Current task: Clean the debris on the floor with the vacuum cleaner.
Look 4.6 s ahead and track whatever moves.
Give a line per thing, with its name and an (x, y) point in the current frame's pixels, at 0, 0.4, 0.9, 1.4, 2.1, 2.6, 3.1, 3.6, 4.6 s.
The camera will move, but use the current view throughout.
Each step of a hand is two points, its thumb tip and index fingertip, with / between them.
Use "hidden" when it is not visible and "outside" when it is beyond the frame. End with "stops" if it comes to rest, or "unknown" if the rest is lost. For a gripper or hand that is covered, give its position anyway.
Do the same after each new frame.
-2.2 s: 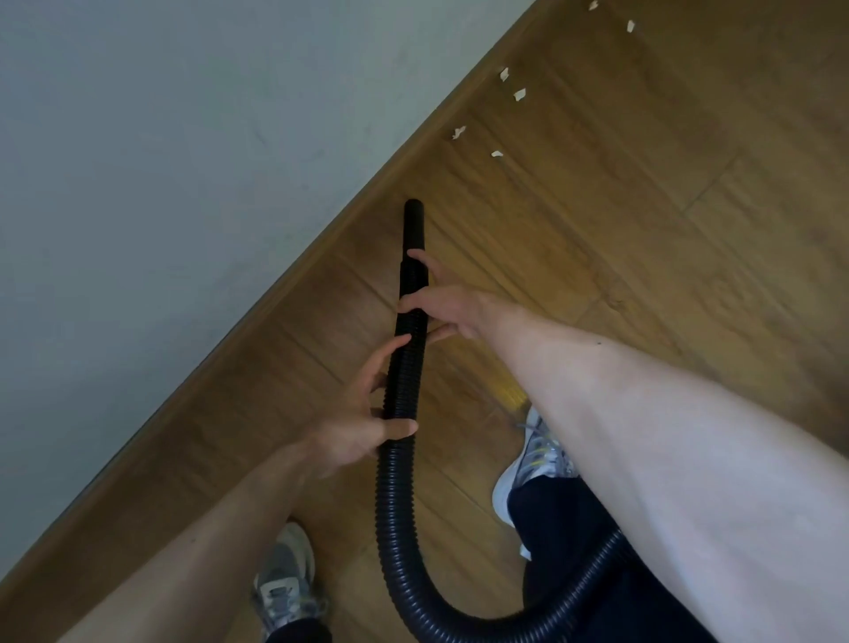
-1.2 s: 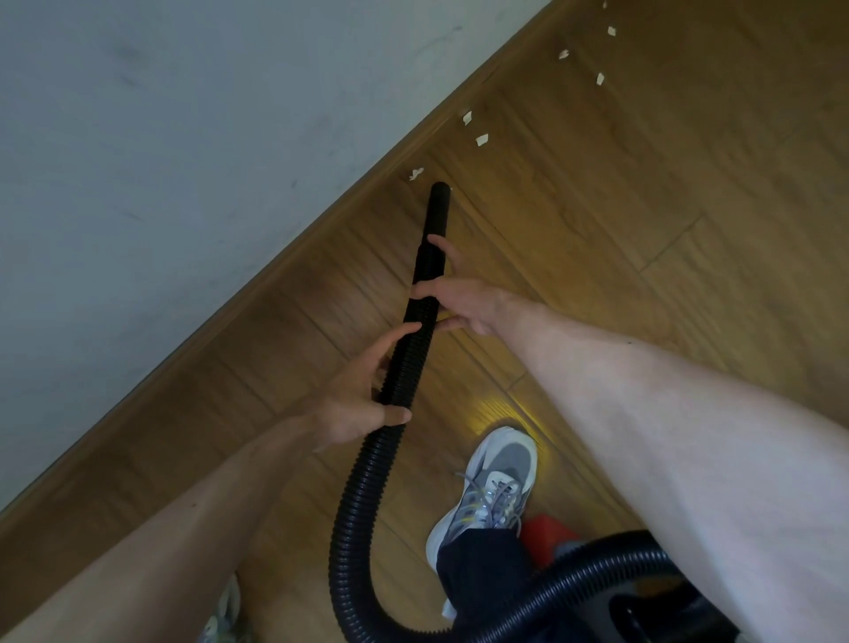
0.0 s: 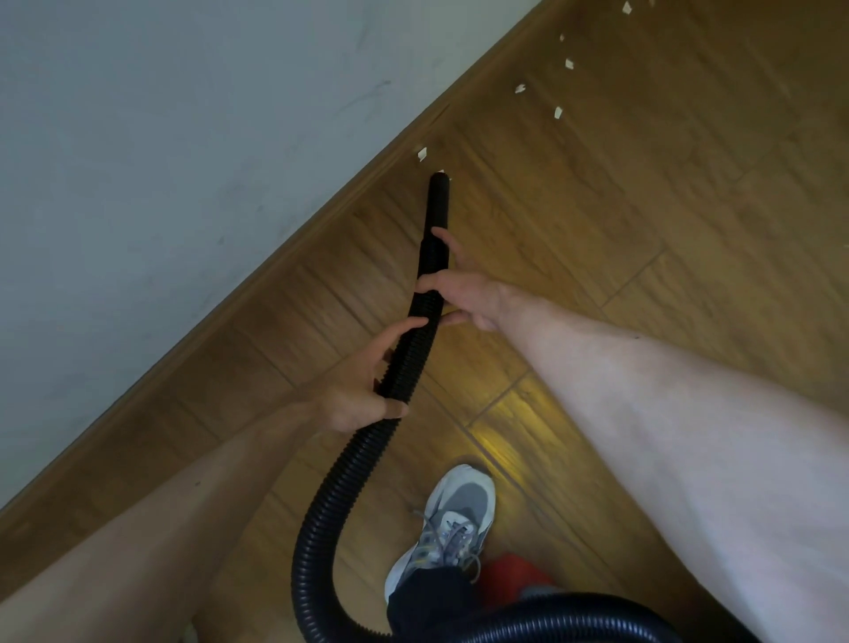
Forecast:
black ribbed vacuum hose: (356, 464) (335, 470) (326, 451) (328, 417) (426, 342) (490, 317) (520, 327) (569, 309) (621, 231)
left hand: (413, 409)/(430, 318) (401, 412)/(421, 312) (376, 394)/(394, 298) (373, 360)/(397, 264) (471, 277)/(480, 183) (558, 248)/(559, 163) (594, 261)/(592, 195) (643, 251)/(637, 192) (672, 147)/(653, 80)
right hand: (413, 292)/(428, 230) (400, 286)/(415, 230) (373, 279)/(394, 218) (380, 243)/(409, 192) (447, 169)/(472, 133) (521, 163)/(524, 120) (544, 187)/(539, 144) (590, 179)/(585, 139) (594, 82)/(586, 43)

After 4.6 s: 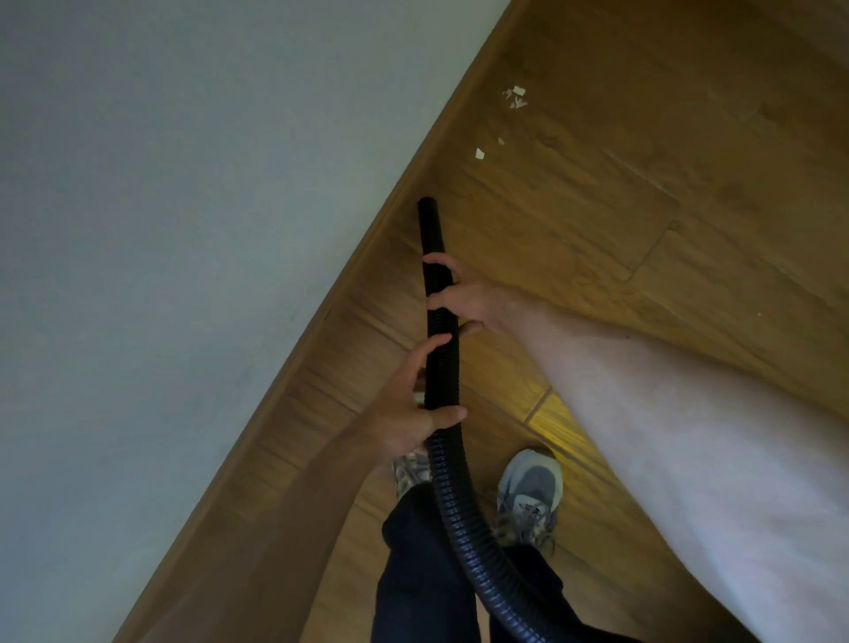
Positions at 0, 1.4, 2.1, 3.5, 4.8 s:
black ribbed vacuum hose: (451, 477) (545, 374) (559, 338) outside outside
left hand: (471, 409)/(455, 334) (564, 309)/(552, 237) (578, 278)/(574, 205) outside unknown
right hand: (426, 307)/(420, 258) (513, 215)/(512, 165) (531, 181)/(532, 132) outside outside

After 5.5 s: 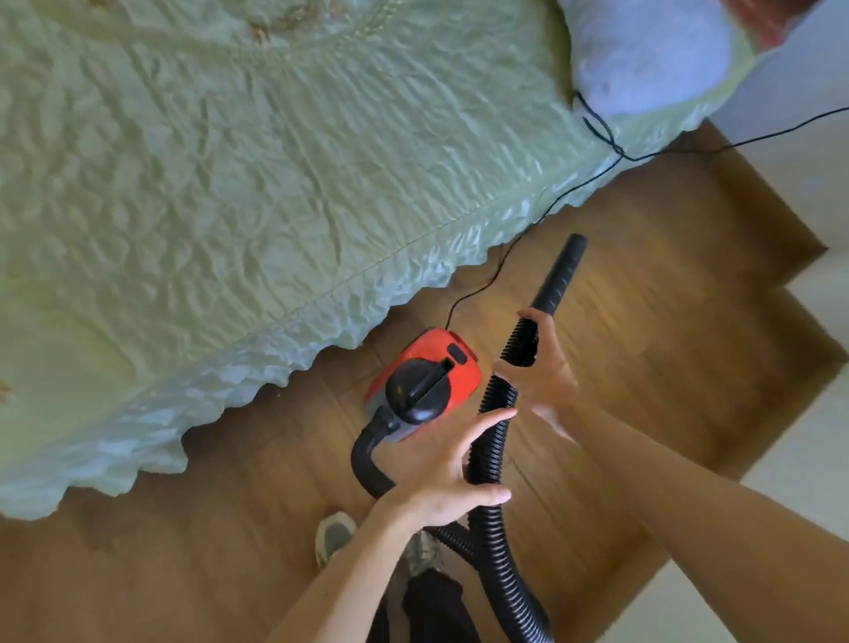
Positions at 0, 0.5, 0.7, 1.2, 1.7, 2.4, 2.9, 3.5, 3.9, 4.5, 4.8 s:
black ribbed vacuum hose: (488, 530) (613, 472) (659, 451) (678, 433) (627, 444) (522, 464) (516, 467) (524, 480) (529, 487) (549, 500) (544, 504)
left hand: (512, 490)/(519, 406) (588, 470)/(603, 403) (631, 456)/(638, 393) (635, 437)/(637, 405) (622, 446)/(627, 410) (529, 460)/(537, 430) (525, 462)/(534, 446) (531, 479)/(545, 447) (540, 485)/(555, 455) (558, 495)/(573, 465) (555, 500)/(570, 476)
right hand: (494, 364)/(515, 314) (567, 364)/(589, 325) (595, 357)/(614, 328) (627, 358)/(631, 333) (595, 378)/(596, 358) (473, 390)/(467, 352) (471, 386)/(458, 349) (529, 412)/(530, 388) (535, 431)/(537, 411) (555, 448)/(557, 427) (557, 452)/(562, 433)

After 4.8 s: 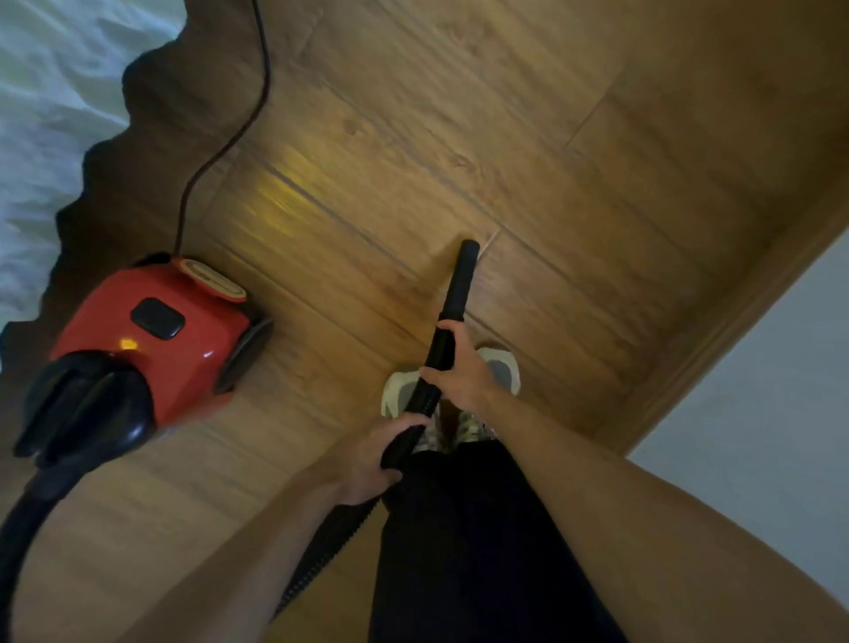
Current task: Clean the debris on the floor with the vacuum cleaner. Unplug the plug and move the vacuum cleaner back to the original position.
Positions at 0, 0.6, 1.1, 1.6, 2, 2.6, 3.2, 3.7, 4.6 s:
black ribbed vacuum hose: (348, 517) (379, 519) stops
left hand: (401, 471)/(432, 418) (380, 268)/(372, 153) unknown
right hand: (422, 370)/(436, 327) (527, 266)/(546, 178) unknown

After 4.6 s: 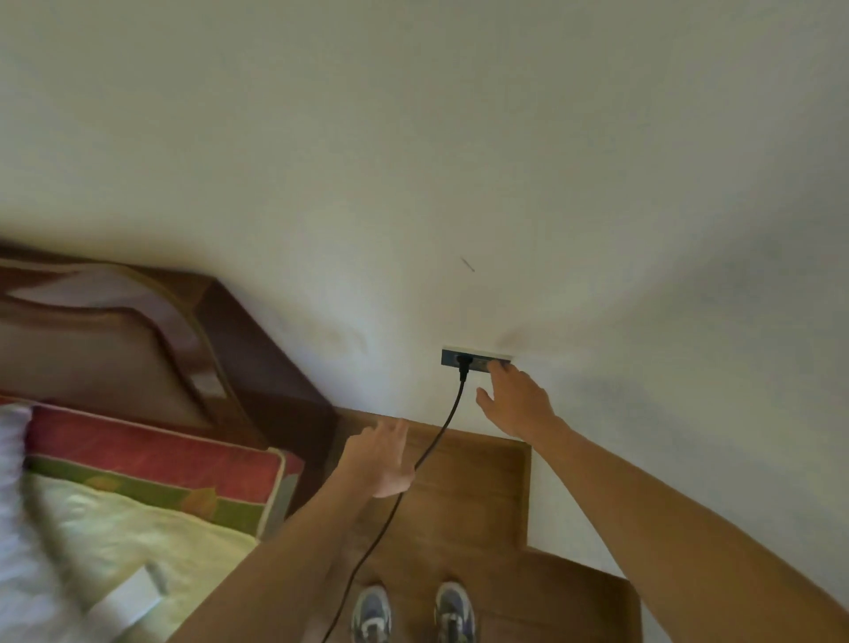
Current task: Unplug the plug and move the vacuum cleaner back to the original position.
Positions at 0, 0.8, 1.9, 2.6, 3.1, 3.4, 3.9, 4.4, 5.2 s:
black power cord with plug: (464, 363) (468, 366) (458, 450) (383, 397) (164, 476) outside hidden hidden hidden
left hand: (413, 464)/(406, 423) (438, 485)/(446, 462) (397, 554)/(412, 537) (375, 523)/(373, 509) outside/(230, 613) outside outside unknown
right hand: (478, 385)/(490, 368) (459, 358)/(468, 372) (456, 450)/(460, 463) (375, 398)/(380, 409) (148, 486)/(170, 497) outside unknown

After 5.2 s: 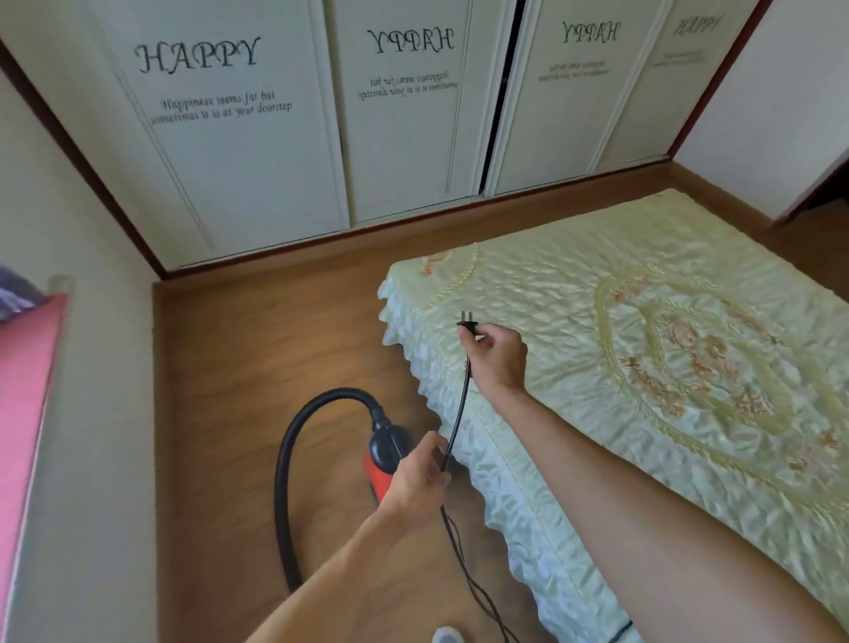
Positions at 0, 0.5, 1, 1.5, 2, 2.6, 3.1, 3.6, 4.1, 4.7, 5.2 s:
black ribbed vacuum hose: (283, 464) (283, 464) (283, 464) (283, 464) (283, 464) (283, 464) (283, 464) (283, 464) (286, 449) (243, 406) (138, 204)
red and black vacuum cleaner: (390, 461) (390, 461) (390, 461) (390, 461) (390, 461) (390, 461) (395, 461) (394, 460) (397, 461) (380, 439) (335, 269)
black power cord with plug: (468, 327) (429, 347) (387, 381) (377, 392) (383, 404) (378, 413) (382, 414) (381, 413) (384, 413) (356, 384) (308, 185)
left hand: (435, 475)/(444, 458) (436, 469)/(437, 448) (402, 483)/(405, 464) (396, 477)/(398, 459) (404, 475)/(404, 462) (404, 478)/(397, 466) (403, 475)/(394, 468) (341, 490)/(328, 492) (294, 515)/(279, 510) (248, 470)/(235, 462) (155, 262)/(134, 253)
right hand: (460, 327)/(460, 343) (426, 347)/(429, 363) (384, 385)/(389, 396) (374, 394)/(378, 403) (382, 405)/(387, 412) (375, 415)/(379, 421) (380, 434)/(389, 436) (380, 433)/(386, 435) (384, 435)/(388, 435) (358, 398)/(366, 395) (307, 200)/(318, 206)

